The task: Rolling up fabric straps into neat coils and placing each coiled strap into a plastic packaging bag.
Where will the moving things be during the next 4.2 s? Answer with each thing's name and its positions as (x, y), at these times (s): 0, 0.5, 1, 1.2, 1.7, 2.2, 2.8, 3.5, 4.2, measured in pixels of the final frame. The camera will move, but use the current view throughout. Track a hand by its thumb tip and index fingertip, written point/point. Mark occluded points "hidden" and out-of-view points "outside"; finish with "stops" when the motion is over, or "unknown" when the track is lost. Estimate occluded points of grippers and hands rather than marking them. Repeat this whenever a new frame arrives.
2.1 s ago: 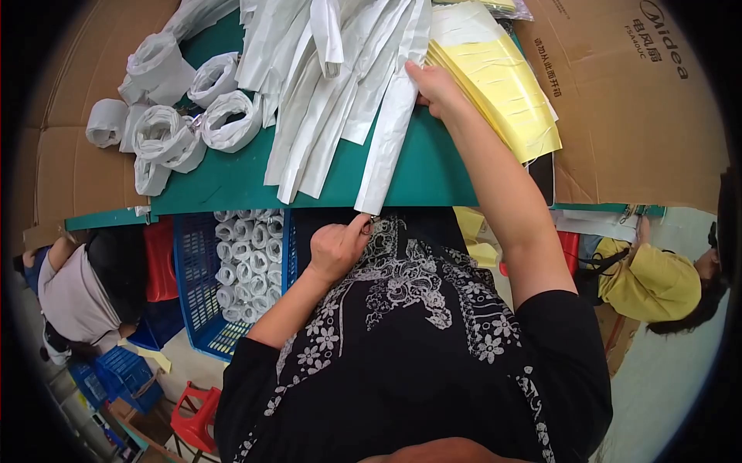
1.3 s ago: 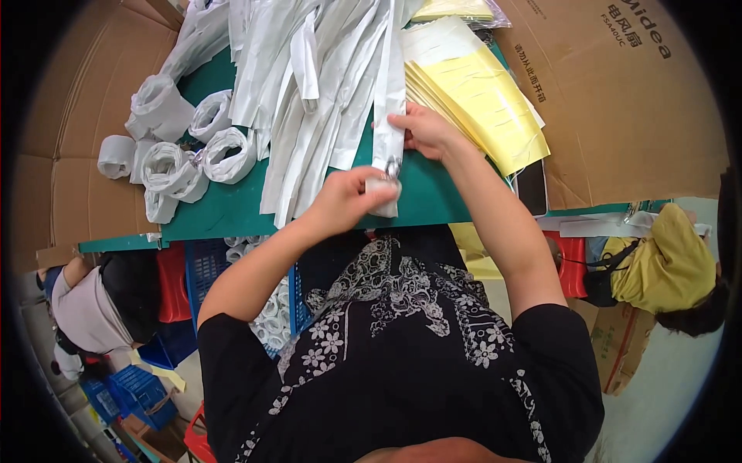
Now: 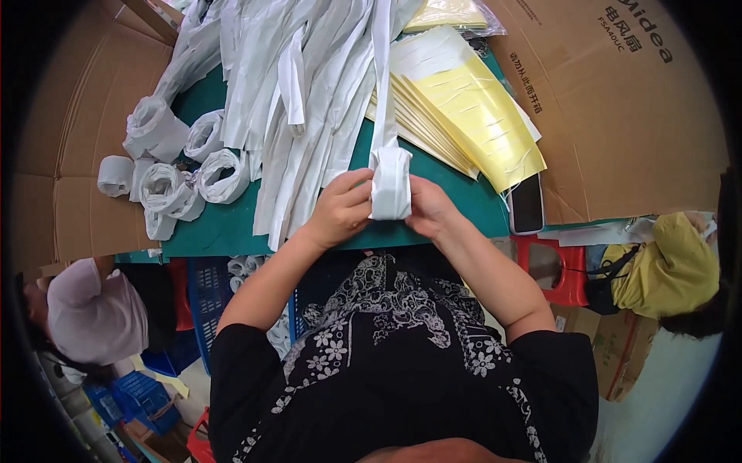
white fabric strap: (390, 179) (382, 210) (378, 242) (375, 183) (398, 212) (388, 197) (386, 176) (391, 178) (396, 183)
left hand: (375, 205)/(383, 190) (384, 252)/(391, 238) (384, 280)/(389, 276) (377, 226)/(388, 212) (386, 246)/(400, 237) (391, 204)/(392, 210) (374, 141)/(400, 161) (391, 173)/(394, 184) (396, 218)/(398, 207)
right hand: (392, 179)/(379, 173) (399, 187)/(379, 166) (365, 36)/(351, 40) outside (405, 156)/(389, 175) (400, 176)/(390, 171) (397, 167)/(395, 170) (395, 184)/(389, 153) (401, 173)/(389, 151)

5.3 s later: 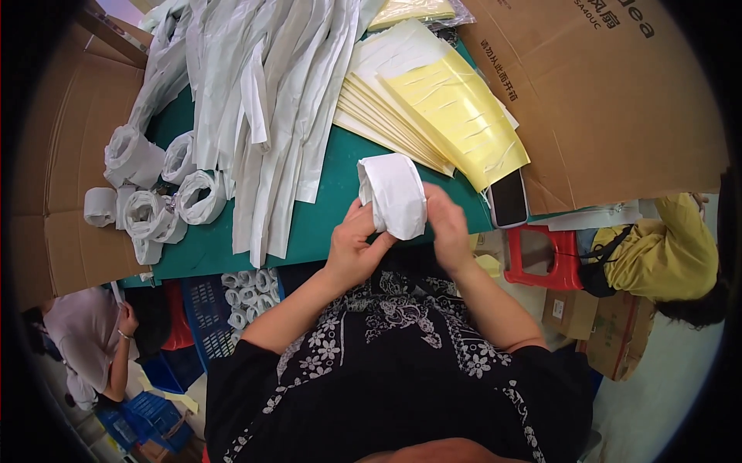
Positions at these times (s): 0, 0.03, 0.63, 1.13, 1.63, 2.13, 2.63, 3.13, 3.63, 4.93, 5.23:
white fabric strap: (392, 194) (395, 194) (504, 112) (449, 105) (440, 107) (496, 203) (489, 93) (468, 161) (409, 190) (374, 137) (351, 179)
yellow sticker backing sheet: (454, 110) (454, 110) (454, 110) (486, 106) (476, 107) (471, 158) (522, 207) (515, 270) hidden hidden hidden
white sticker strip: hidden hidden hidden (412, 54) (368, 2) (347, 83) (363, 202) (381, 243) (392, 224) hidden hidden
left hand: (398, 233)/(401, 215) (400, 232)/(404, 214) (401, 70)/(399, 65) (407, 70)/(410, 56) outside (321, 115)/(333, 99) (358, 215)/(364, 192) (387, 236)/(398, 225) (408, 226)/(376, 213) (377, 184)/(376, 160) (364, 235)/(365, 186)
right hand: (420, 198)/(410, 189) (418, 206)/(400, 204) (509, 138)/(494, 128) (442, 136)/(451, 124) (430, 141)/(440, 132) (515, 229)/(506, 203) (534, 97)/(503, 85) (491, 181)/(475, 174) (415, 234)/(418, 210) (393, 194)/(390, 162) (375, 238)/(395, 214)

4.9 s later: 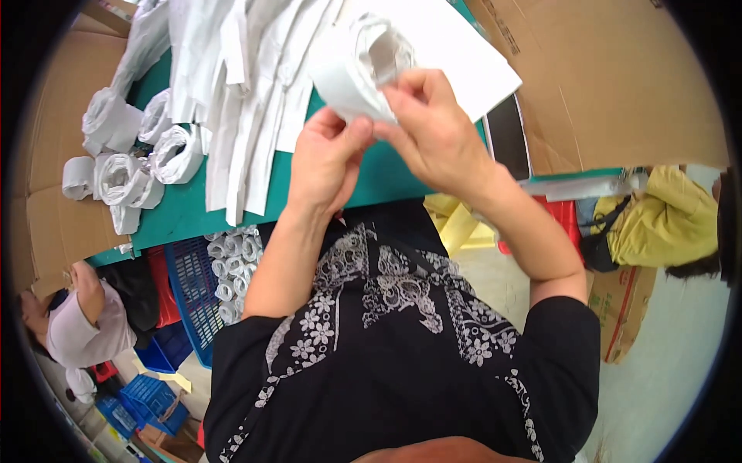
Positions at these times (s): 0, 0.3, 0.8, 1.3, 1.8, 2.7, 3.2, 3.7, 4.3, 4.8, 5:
white fabric strap: (362, 69) (337, 116) (321, 147) (304, 142) (300, 149) (336, 141) (358, 178) (341, 173) (330, 165) (235, 158) (146, 129)
white sticker strip: hidden hidden (346, 170) (327, 152) (319, 113) (330, 130) (352, 176) (345, 198) hidden hidden hidden
left hand: (364, 120)/(364, 98) (348, 176)/(351, 126) (331, 216)/(338, 132) (307, 210)/(331, 147) (274, 205)/(336, 128) (330, 149)/(322, 134) (337, 181)/(349, 168) (330, 199)/(341, 183) (313, 188)/(315, 172) (212, 152)/(210, 127) (127, 114)/(123, 113)
right hand: (383, 131)/(379, 94) (362, 182)/(385, 149) (351, 209)/(372, 165) (328, 207)/(320, 156) (319, 179)/(325, 118) (348, 189)/(342, 163) (354, 169)/(357, 178) (353, 159)/(351, 174) (328, 146)/(326, 156) (343, 120)/(334, 114) (356, 103)/(346, 101)

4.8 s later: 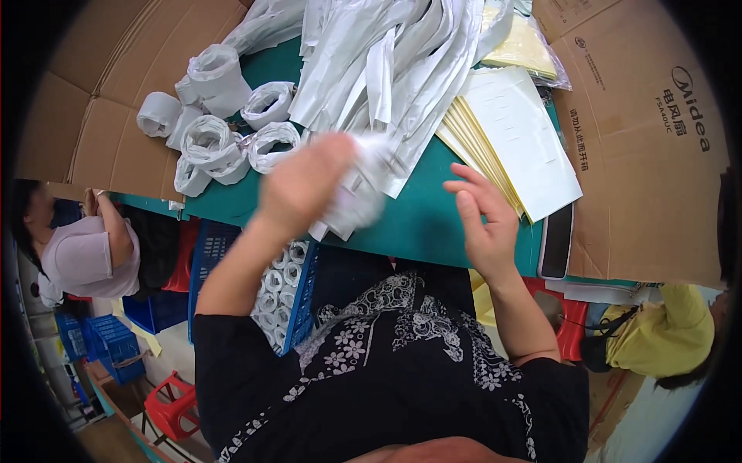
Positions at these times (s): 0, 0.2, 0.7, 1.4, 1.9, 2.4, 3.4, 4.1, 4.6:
white fabric strap: (357, 185) (256, 108) (251, 114) stops
white fabric strap: (425, 125) (425, 125) (426, 133) (479, 177) (449, 174) (432, 170) (420, 176) (420, 177) (422, 187)
left hand: (338, 170)/(352, 149) (243, 84)/(236, 80) (403, 189)/(395, 173) (468, 254)/(471, 252) (414, 275)/(418, 272) (386, 251)/(380, 248) (365, 266)/(364, 259) (371, 257)/(375, 251) (373, 283)/(369, 283)
right hand: (463, 195)/(454, 185) (466, 180)/(456, 173) (423, 135)/(429, 143) (477, 153)/(465, 159) (462, 131)/(448, 134) (443, 127)/(438, 134) (429, 141)/(429, 142) (429, 142)/(433, 144) (434, 148)/(432, 146)

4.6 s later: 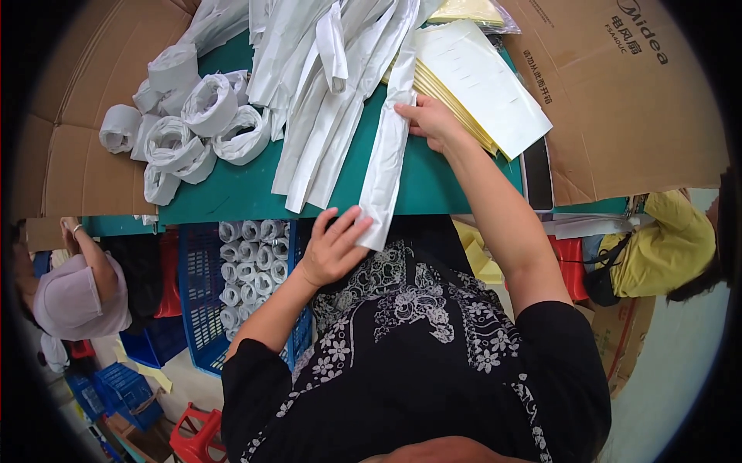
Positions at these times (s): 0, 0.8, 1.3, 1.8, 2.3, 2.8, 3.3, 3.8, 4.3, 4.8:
white fabric strap: (391, 139) (397, 173) (419, 153) (429, 196) (398, 173) (399, 168) (401, 171) (410, 171) (443, 134) (600, 115)
left hand: (361, 248)/(357, 249) (397, 165)/(381, 150) (380, 148)/(371, 133) (406, 220)/(417, 212) (393, 154)/(397, 168) (386, 197)/(389, 173) (395, 162)/(398, 171) (394, 137)/(409, 138) (441, 132)/(437, 118) (498, 125)/(489, 97)
right hand: (395, 106)/(393, 104) (420, 177)/(407, 157) (424, 152)/(423, 148) (421, 176)/(405, 176) (395, 180)/(384, 161) (400, 164)/(383, 171) (401, 162)/(396, 129) (424, 138)/(421, 135) (453, 169)/(451, 148) (622, 148)/(612, 125)

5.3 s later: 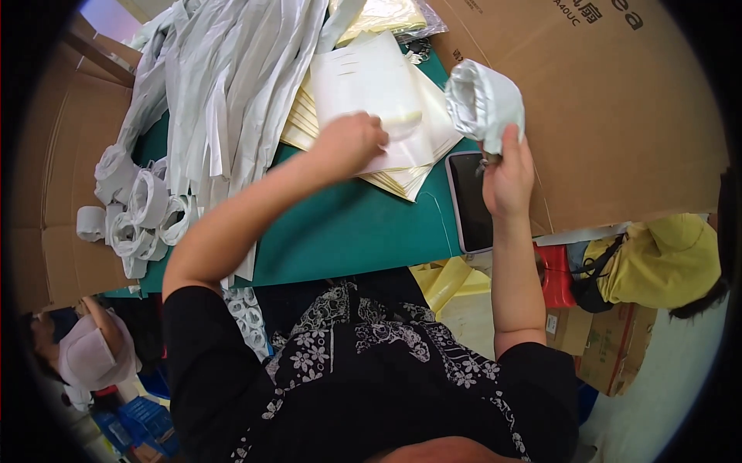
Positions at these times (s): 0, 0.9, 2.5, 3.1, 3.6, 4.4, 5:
white fabric strap: (485, 106) (409, 94) (319, 187) (282, 201) (272, 223) (270, 230) (291, 221)
white sticker sheet: (369, 98) (361, 99) (342, 115) stops
white sticker strip: hidden (412, 159) (293, 223) (292, 233) (291, 241) (303, 209) (300, 212)
left hand: (372, 154)/(378, 146) (404, 175)/(403, 161) (319, 222)/(305, 229) (295, 258)/(301, 218) (287, 278)/(297, 222) (282, 280)/(306, 228) (283, 236)/(274, 210)
right hand: (515, 125)/(497, 105) (423, 99)/(410, 92) (335, 204)/(342, 185) (298, 262)/(298, 239) (284, 283)/(292, 245) (290, 277)/(287, 249) (310, 257)/(302, 238)

